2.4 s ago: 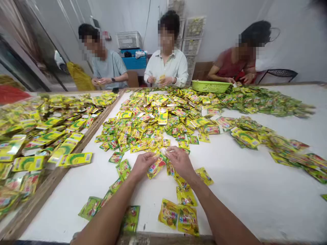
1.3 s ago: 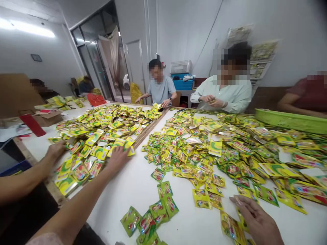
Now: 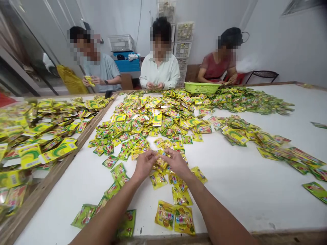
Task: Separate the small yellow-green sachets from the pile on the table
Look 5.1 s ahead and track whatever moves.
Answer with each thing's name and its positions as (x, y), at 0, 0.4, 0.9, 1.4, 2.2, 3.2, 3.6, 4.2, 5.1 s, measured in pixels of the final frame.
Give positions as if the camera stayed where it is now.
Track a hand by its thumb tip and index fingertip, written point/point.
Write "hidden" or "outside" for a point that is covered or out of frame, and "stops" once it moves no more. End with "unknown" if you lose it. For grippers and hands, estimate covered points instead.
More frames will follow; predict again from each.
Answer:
yellow printed carton pack: hidden hidden hidden hidden (161, 121) (160, 157) (159, 158) (158, 162) (157, 162)
small yellow sachet: hidden hidden hidden hidden (178, 145) (175, 145) (175, 144) (171, 150) hidden
left hand: (160, 156)/(157, 158) (137, 142)/(136, 144) (131, 142)/(130, 143) (162, 148)/(158, 151) (161, 126)/(159, 122) (161, 157)/(159, 156) (159, 159)/(156, 158) (159, 159)/(157, 159) (156, 157)/(156, 156)
right hand: (160, 155)/(161, 154) (167, 155)/(170, 156) (166, 154)/(174, 158) unknown

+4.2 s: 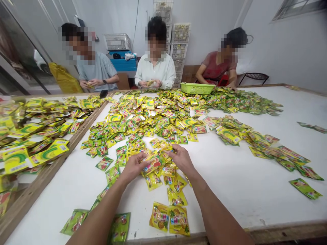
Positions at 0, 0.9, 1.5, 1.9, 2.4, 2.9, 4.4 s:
yellow printed carton pack: (152, 163) (151, 163) (152, 162) (152, 161) (151, 161) (46, 133) hidden
left hand: (153, 160)/(152, 160) (151, 158)/(151, 157) (149, 155)/(150, 156) (149, 154)/(150, 154) (149, 155)/(150, 156) (73, 135)/(59, 133) (152, 157)/(150, 154)
right hand: (166, 150)/(175, 154) (161, 153)/(158, 149) (161, 152)/(161, 151) (159, 153)/(158, 152) (153, 157)/(154, 152) (164, 148)/(167, 147) (159, 155)/(163, 156)

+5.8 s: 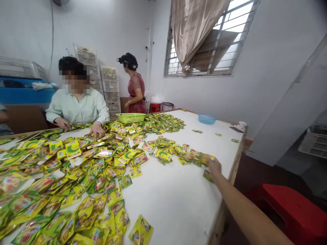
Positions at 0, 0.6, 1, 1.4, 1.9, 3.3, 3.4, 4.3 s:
yellow printed carton pack: hidden hidden (98, 195) (80, 214) (73, 230) outside outside outside

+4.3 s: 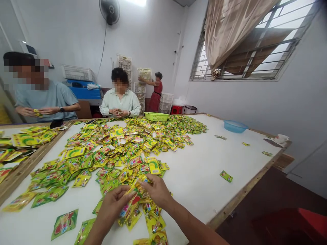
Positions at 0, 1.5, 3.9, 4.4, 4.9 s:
yellow printed carton pack: (131, 199) (128, 203) hidden (107, 228) outside
left hand: (134, 193)/(133, 190) (129, 187)/(133, 190) unknown
right hand: (141, 182)/(145, 187) (128, 198)/(132, 207) (173, 214)/(171, 220) stops

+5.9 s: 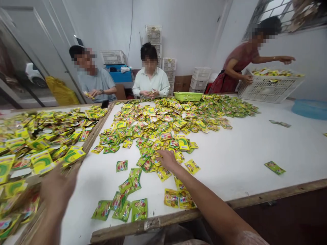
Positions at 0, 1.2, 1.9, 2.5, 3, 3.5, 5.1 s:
yellow printed carton pack: hidden (165, 134) (164, 135) (151, 161) (148, 159) (150, 160) hidden
left hand: (75, 166)/(61, 165) (156, 156)/(151, 158) (146, 151)/(143, 153) (154, 163)/(154, 159) (150, 156)/(149, 156) (153, 159)/(152, 157) unknown
right hand: (157, 158)/(155, 152) (157, 154)/(159, 157) (165, 132)/(166, 134) (160, 155)/(160, 155) (162, 151)/(162, 150) (155, 148)/(158, 150) (179, 146)/(185, 141)

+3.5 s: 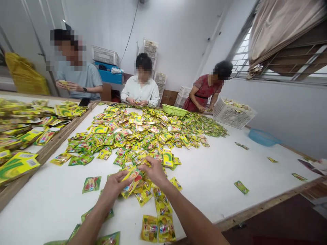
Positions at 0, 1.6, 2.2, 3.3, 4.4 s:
yellow carton pack with green arc: (168, 159) (168, 158) (106, 174) (100, 181) (103, 184)
right hand: (139, 165)/(141, 166) (163, 162)/(169, 156) (127, 181)/(121, 171) (116, 163)/(116, 167) (119, 171)/(126, 170)

